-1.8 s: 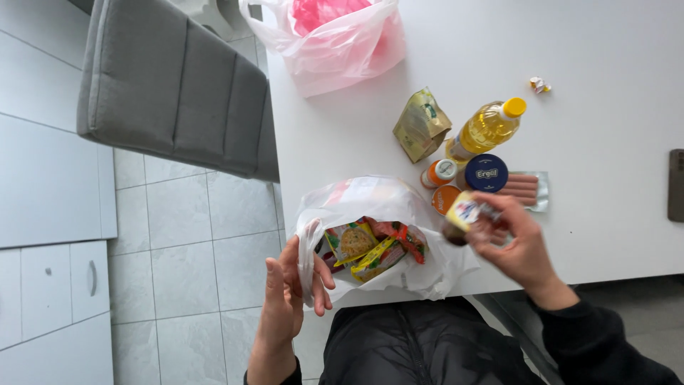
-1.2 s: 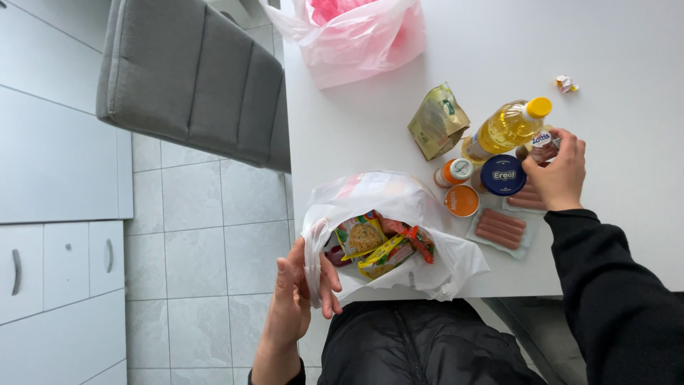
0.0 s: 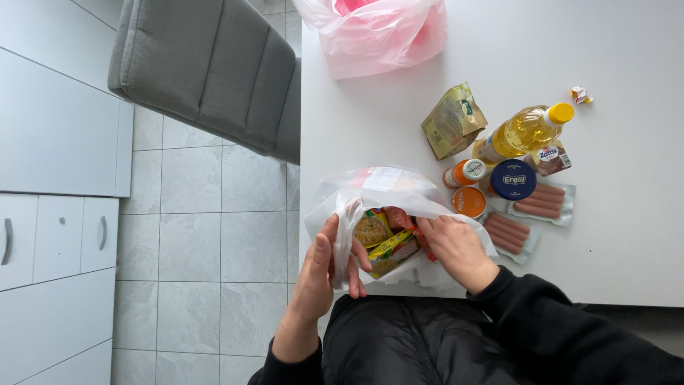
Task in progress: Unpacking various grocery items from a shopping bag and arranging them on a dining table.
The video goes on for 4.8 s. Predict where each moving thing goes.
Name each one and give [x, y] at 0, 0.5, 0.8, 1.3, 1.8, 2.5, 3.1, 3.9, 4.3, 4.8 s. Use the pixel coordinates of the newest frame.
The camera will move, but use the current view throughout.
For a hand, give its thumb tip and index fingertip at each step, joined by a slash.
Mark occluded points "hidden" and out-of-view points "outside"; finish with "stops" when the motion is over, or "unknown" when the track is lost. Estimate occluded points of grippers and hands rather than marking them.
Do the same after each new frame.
white plastic shopping bag: [393, 227] [390, 232] [388, 234] [389, 236] [395, 238] [409, 254] [369, 219] [349, 215] [347, 216] [373, 209]
red and yellow noodle packet pair: [402, 249] [408, 248] [382, 254] [382, 269] [394, 267] [465, 162] [375, 105] [376, 108] [356, 96] [363, 101]
left hand: [321, 235]/[358, 204] [312, 245]/[345, 215] [309, 250]/[343, 218] [313, 254]/[342, 222] [334, 253]/[338, 239] [396, 278]/[375, 250] [344, 257]/[349, 256] [333, 256]/[336, 250] [332, 260]/[335, 257] [337, 244]/[341, 237]
right hand: [433, 233]/[423, 221] [446, 237]/[431, 229] [393, 260]/[392, 244] [402, 280]/[389, 243] [411, 283]/[406, 246] [488, 174]/[492, 142] [383, 106]/[398, 111] [354, 119]/[403, 91] [336, 111]/[374, 69] [442, 115]/[459, 73]

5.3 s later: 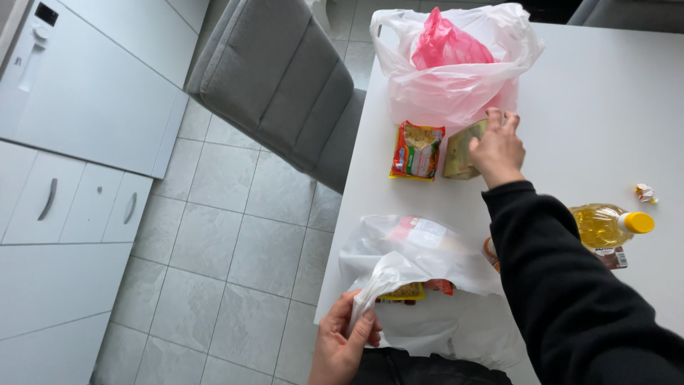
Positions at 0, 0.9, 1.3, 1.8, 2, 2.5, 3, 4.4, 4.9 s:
white plastic shopping bag: [419, 287] [449, 305] [448, 311] [445, 315] [443, 315] [443, 319] [441, 318] [456, 322] [441, 293]
yellow noodle packet with red packet: [404, 291] [404, 291] [404, 291] [400, 293] [411, 309] [411, 292] [409, 286] [611, 168] [562, 118]
left hand: [371, 312]/[377, 295] [367, 296]/[371, 262] [368, 308]/[372, 272] [366, 311]/[372, 274] [362, 309]/[370, 272] [364, 310]/[371, 274] [366, 311]/[375, 275] [365, 298]/[376, 265] [358, 288]/[369, 258]
right hand: [475, 141]/[489, 113] [424, 319]/[420, 311] [409, 293]/[414, 287] [409, 296]/[413, 301] [429, 304]/[429, 299] [422, 288]/[428, 260] [408, 292]/[426, 258] [585, 191]/[643, 189] [549, 125]/[575, 137]

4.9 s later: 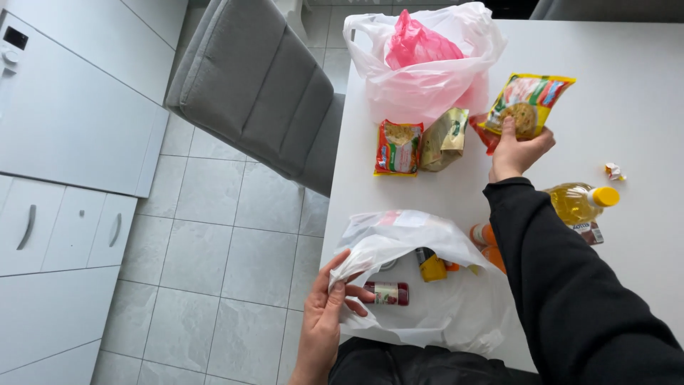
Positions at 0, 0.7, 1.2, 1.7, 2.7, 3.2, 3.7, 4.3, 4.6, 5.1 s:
white plastic shopping bag: [419, 278] [414, 268] [429, 278] [429, 288] [442, 299] [438, 299] [439, 298] [423, 292] [409, 286] [397, 278]
yellow noodle packet with red packet: [523, 108] [479, 133] [485, 145] stops
red juice bottle: [386, 293] [386, 293] [386, 293] [425, 278] [549, 230] [480, 203] [473, 208] [480, 214] stops
left hand: [340, 281]/[348, 251] [342, 269]/[350, 241] [351, 277]/[358, 244] [349, 296]/[355, 262] [346, 293]/[353, 261] [350, 304]/[357, 271] [355, 292]/[360, 258] [356, 284]/[361, 248] [341, 290]/[344, 254] [334, 287]/[337, 252]
right hand: [512, 115]/[537, 125] [482, 132]/[492, 123] [391, 295]/[383, 288] [366, 305]/[370, 297] [534, 251]/[570, 211] [474, 214]/[485, 183] [469, 220]/[481, 189] [396, 241]/[383, 232] [374, 225]/[380, 230] [355, 245]/[357, 233]

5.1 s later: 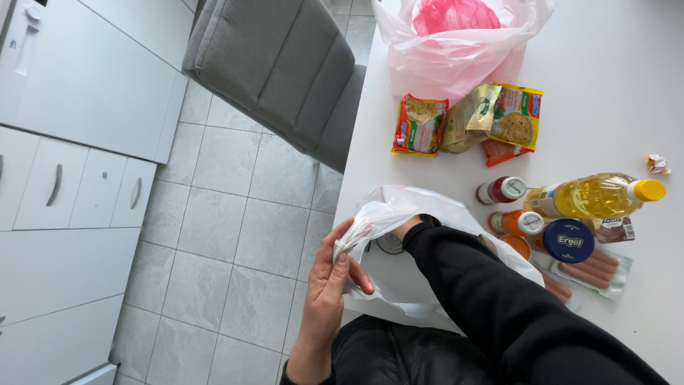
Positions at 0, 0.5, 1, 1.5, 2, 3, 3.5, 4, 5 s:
white plastic shopping bag: [411, 251] [436, 260] [435, 268] [449, 278] [432, 273] [444, 272] [444, 272] [456, 281] [433, 285]
red juice bottle: hidden [393, 230] [495, 265] [499, 171] [471, 180] [479, 187] stops
yellow and black drink can: [444, 244] [444, 244] [444, 244] [444, 244] [444, 244] [439, 240] [436, 244] [454, 263] [457, 171]
left hand: [345, 255]/[350, 220] [351, 248]/[359, 214] [355, 249]/[365, 216] [352, 268]/[362, 235] [352, 270]/[360, 236] [368, 259]/[377, 224] [370, 265]/[379, 230] [372, 266]/[382, 231] [371, 289]/[383, 255]
right hand: [368, 219]/[371, 207] [404, 235]/[403, 229] [489, 284]/[518, 250] [495, 188]/[522, 155] [470, 189]/[478, 152] [436, 261]/[451, 226] [428, 263]/[448, 231] [451, 276]/[470, 251] [451, 181]/[466, 144]

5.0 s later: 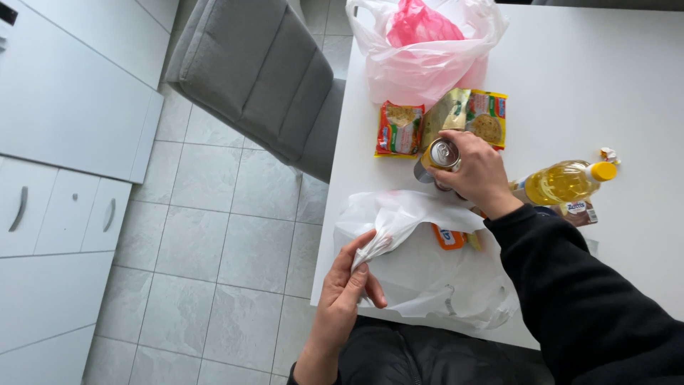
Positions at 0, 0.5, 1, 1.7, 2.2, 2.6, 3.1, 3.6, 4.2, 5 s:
white plastic shopping bag: [422, 257] [416, 258] [429, 253] [432, 244] [434, 250] [403, 266] [395, 287] [382, 290] [381, 288] [393, 287]
yellow and black drink can: [436, 159] [428, 171] stops
blue-label tin can: [387, 235] [387, 235] [387, 235] [378, 247] [398, 268] [449, 262] [436, 218] [429, 209] stops
left hand: [365, 265]/[374, 234] [361, 256]/[369, 223] [361, 244]/[370, 212] [356, 249]/[362, 218] [349, 263]/[354, 229] [337, 298]/[344, 256] [313, 332]/[318, 284] [313, 320]/[316, 274] [317, 295]/[315, 250] [326, 290]/[323, 244]
right hand: [431, 169]/[442, 134] [425, 182]/[431, 154] [453, 195]/[446, 196] [383, 263]/[374, 229] [399, 292]/[397, 243] [440, 290]/[459, 228] [429, 226]/[446, 197] [421, 225]/[435, 189] [423, 256]/[414, 263] [412, 257]/[399, 247]

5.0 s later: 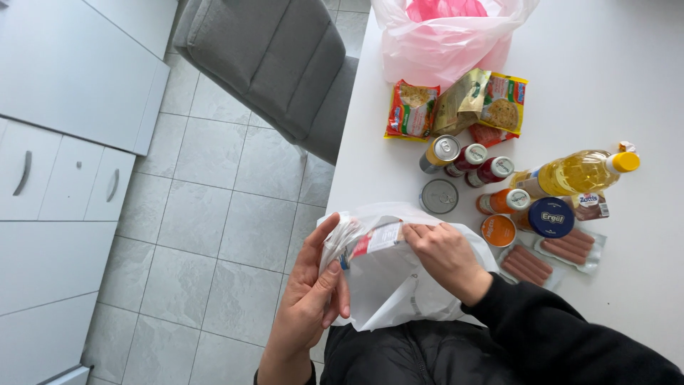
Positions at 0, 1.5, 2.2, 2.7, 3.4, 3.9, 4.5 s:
white plastic shopping bag: [404, 265] [442, 239] [444, 245] [427, 251] [418, 251] [413, 263] [407, 275]
Begova corba soup packet: [383, 238] [614, 114] [572, 132] stops
blue-label tin can: [344, 261] [344, 261] [344, 261] [348, 264] [353, 268] [435, 253] [472, 195]
left hand: [336, 264]/[334, 219] [361, 223]/[353, 182] [362, 231]/[357, 189] [359, 261]/[356, 216] [351, 259]/[350, 216] [339, 257]/[342, 218] [319, 307]/[334, 269]
right hand: [420, 239]/[408, 229] [633, 140]/[622, 144] [572, 188]/[558, 182] [349, 279]/[340, 246] [354, 277]/[355, 253] [431, 277]/[435, 220] [462, 210]/[480, 166]

